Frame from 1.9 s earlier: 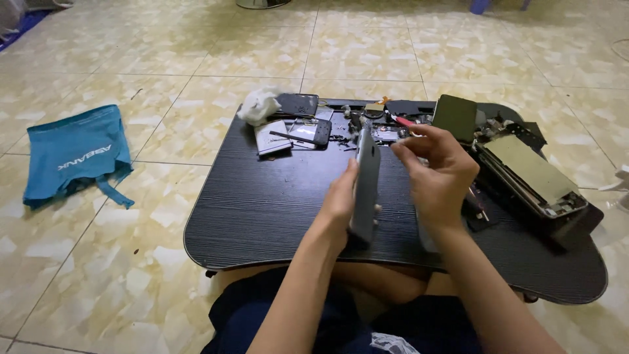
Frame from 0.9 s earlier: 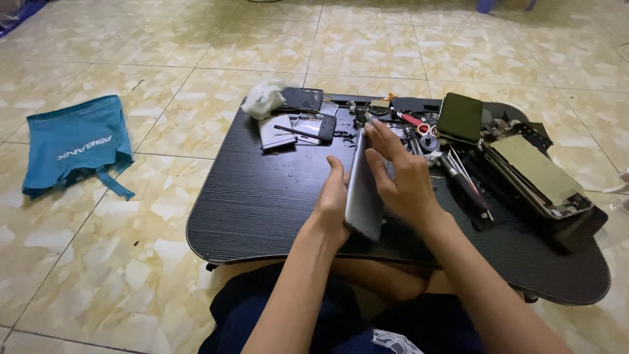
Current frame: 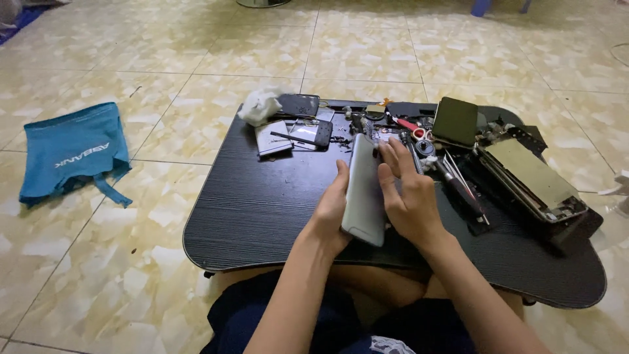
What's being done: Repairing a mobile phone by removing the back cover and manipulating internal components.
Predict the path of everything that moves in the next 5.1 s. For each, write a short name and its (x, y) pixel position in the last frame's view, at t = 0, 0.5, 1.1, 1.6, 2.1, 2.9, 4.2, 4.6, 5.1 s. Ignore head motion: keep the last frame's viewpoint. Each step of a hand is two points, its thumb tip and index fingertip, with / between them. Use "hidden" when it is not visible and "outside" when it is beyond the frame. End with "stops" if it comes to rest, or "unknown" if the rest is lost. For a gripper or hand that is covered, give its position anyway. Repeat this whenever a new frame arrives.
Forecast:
silver phone housing: (364, 190) (357, 186) (357, 186) (358, 190) (359, 192) (358, 192) (333, 172) (342, 173) (349, 176)
small grayish cotton wad: (378, 144) (356, 164) (357, 158) (349, 160) (373, 152) (376, 149) (339, 213) (369, 189) (415, 133)
left hand: (332, 155)/(378, 174) (318, 157)/(360, 168) (320, 157)/(364, 168) (314, 157)/(368, 168) (318, 156)/(373, 173) (326, 153)/(374, 171) (295, 161)/(335, 144) (298, 154)/(344, 147) (332, 146)/(364, 164)
right hand: (383, 165)/(386, 136) (364, 182)/(359, 154) (369, 184)/(366, 147) (355, 188)/(344, 162) (384, 169)/(380, 138) (386, 167)/(383, 135) (357, 240)/(351, 203) (382, 206)/(375, 179) (417, 136)/(417, 131)

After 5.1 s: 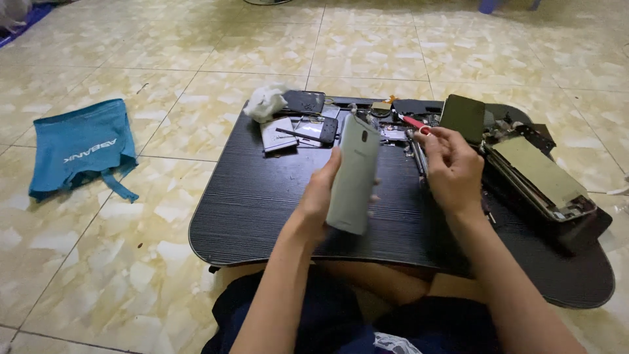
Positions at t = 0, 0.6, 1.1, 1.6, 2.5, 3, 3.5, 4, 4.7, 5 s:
silver phone housing: (354, 175) (348, 175) (350, 185) (361, 189) (370, 194) (368, 198) stops
small grayish cotton wad: (421, 133) (409, 154) (416, 164) (419, 164) (421, 168) (420, 168) (415, 172) hidden hidden hidden
left hand: (336, 145)/(369, 164) (368, 176)/(328, 158) (371, 200)/(330, 166) (381, 194)/(335, 164) (393, 193)/(349, 175) (397, 173)/(363, 160) (412, 180)/(418, 167) (392, 172)/(392, 163) (290, 162)/(282, 148) (288, 160)/(280, 137)
right hand: (423, 136)/(423, 131) (413, 164)/(414, 151) (420, 171)/(417, 161) (425, 172)/(421, 162) (425, 177)/(422, 166) (426, 174)/(422, 164) (420, 178)/(418, 169) (423, 177)/(424, 164) (425, 177)/(425, 167) (428, 175)/(427, 166)

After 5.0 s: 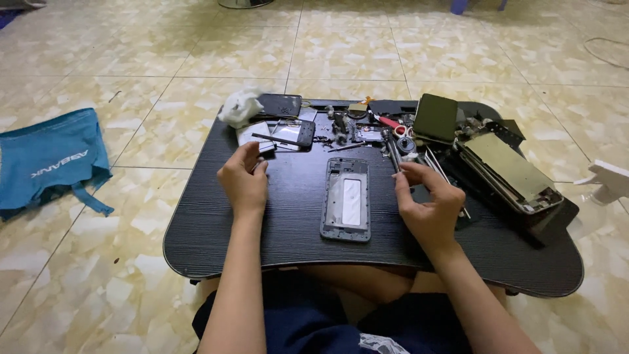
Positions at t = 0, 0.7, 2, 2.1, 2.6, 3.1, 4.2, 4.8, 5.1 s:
dark metal tweezers: (394, 153) (397, 162) (381, 187) (384, 186) (390, 190) (390, 189) (451, 161) (451, 159) (461, 155)
left hand: (265, 163)/(255, 141) (289, 152)/(286, 161) (283, 152)/(282, 164) (283, 153)/(282, 163) (316, 186)/(328, 161) (359, 211)/(348, 181) (408, 184)/(388, 180) (404, 183)/(389, 188) (418, 197)/(402, 201)
right hand: (401, 173)/(400, 164) (410, 166)/(408, 184) (384, 187)/(387, 190) (387, 185)/(390, 189) (391, 186)/(394, 192) (396, 185)/(395, 190) (462, 181)/(465, 175) (465, 179)/(467, 174) (472, 176)/(475, 170)

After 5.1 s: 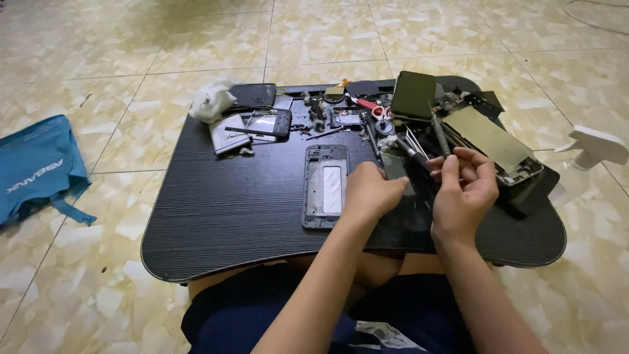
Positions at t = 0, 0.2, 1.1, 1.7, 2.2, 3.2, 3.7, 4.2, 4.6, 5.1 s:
tinted phone screen glass: (406, 200) (406, 195) (330, 155) (325, 153) (298, 144) (310, 171) (332, 163) (334, 164) (313, 161) (308, 165)
dark metal tweezers: (440, 136) (435, 139) (345, 147) (345, 137) (357, 170) stops
small white cotton wad: (387, 143) (387, 143) (387, 143) (387, 143) (387, 143) (356, 130) (326, 141) (336, 138) (383, 163) (357, 151)
left hand: (400, 182)/(385, 187) (387, 191)/(390, 199) (305, 150)/(297, 149) (307, 148)/(297, 145) (282, 145)/(279, 140) (274, 128)/(308, 129) (299, 117)/(341, 126) (299, 126)/(337, 130) (277, 124)/(321, 128) (272, 129)/(316, 133)
right hand: (453, 156)/(456, 150) (449, 156)/(450, 151) (353, 148)/(350, 142) (368, 140)/(362, 135) (374, 172)/(374, 168) (360, 133)/(366, 130) (325, 143)/(325, 139) (335, 139)/(351, 116) (375, 137)/(375, 127) (358, 153)/(357, 148)

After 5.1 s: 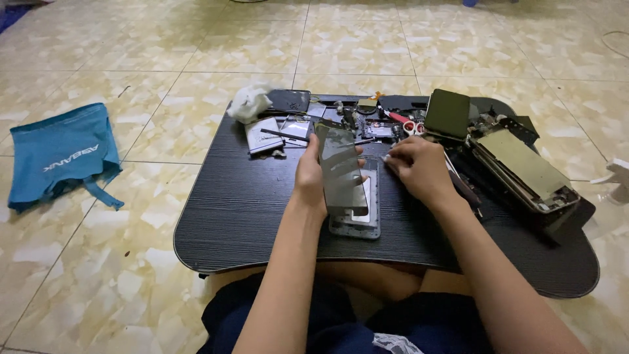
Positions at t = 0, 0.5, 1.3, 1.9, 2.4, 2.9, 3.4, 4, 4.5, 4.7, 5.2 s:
tinted phone screen glass: (341, 169) (369, 178) (364, 176) (359, 179) (332, 165) (343, 174) (335, 170) (332, 170) (336, 170) (337, 173) (329, 166)
small white cotton wad: (388, 159) (373, 132) (371, 130) (359, 135) (327, 202) (349, 144) (390, 135) (380, 150) (346, 163) (343, 176) (349, 194)
left hand: (308, 132)/(350, 139) (347, 136)/(374, 146) (344, 134)/(368, 145) (329, 133)/(367, 142) (292, 129)/(341, 134) (306, 128)/(353, 137) (291, 136)/(330, 131) (287, 140)/(330, 136) (294, 137)/(340, 139) (297, 137)/(342, 141) (287, 138)/(324, 137)
right hand: (389, 162)/(388, 157) (374, 135)/(374, 130) (371, 132)/(371, 132) (360, 137)/(357, 135) (329, 204)/(323, 204) (352, 145)/(348, 146) (387, 134)/(388, 133) (383, 143)/(388, 136) (350, 166)/(344, 163) (348, 181)/(344, 177) (353, 195)/(349, 192)

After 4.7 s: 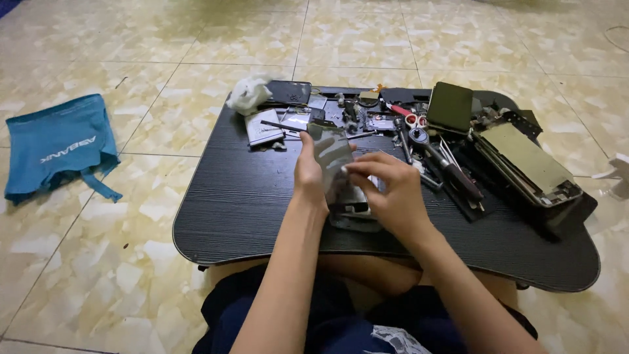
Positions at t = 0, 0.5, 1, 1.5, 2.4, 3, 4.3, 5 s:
tinted phone screen glass: (337, 167) (329, 160) (326, 160) (343, 165) (349, 170) (336, 168) (328, 161) (320, 169)
small white cotton wad: (344, 170) (350, 188) (327, 185) (346, 131) (356, 132) (347, 153) (345, 151) (326, 162)
left hand: (297, 131)/(342, 135) (287, 131)/(324, 131) (284, 134)/(326, 130) (304, 124)/(348, 130) (305, 129)/(338, 137) (299, 122)/(320, 134) (312, 126)/(312, 142) (287, 123)/(327, 121)
right hand: (349, 175)/(345, 171) (354, 190)/(350, 187) (330, 186)/(327, 183) (350, 131)/(346, 129) (360, 133)/(358, 132) (352, 152)/(349, 151) (346, 158)/(348, 143) (333, 162)/(327, 158)

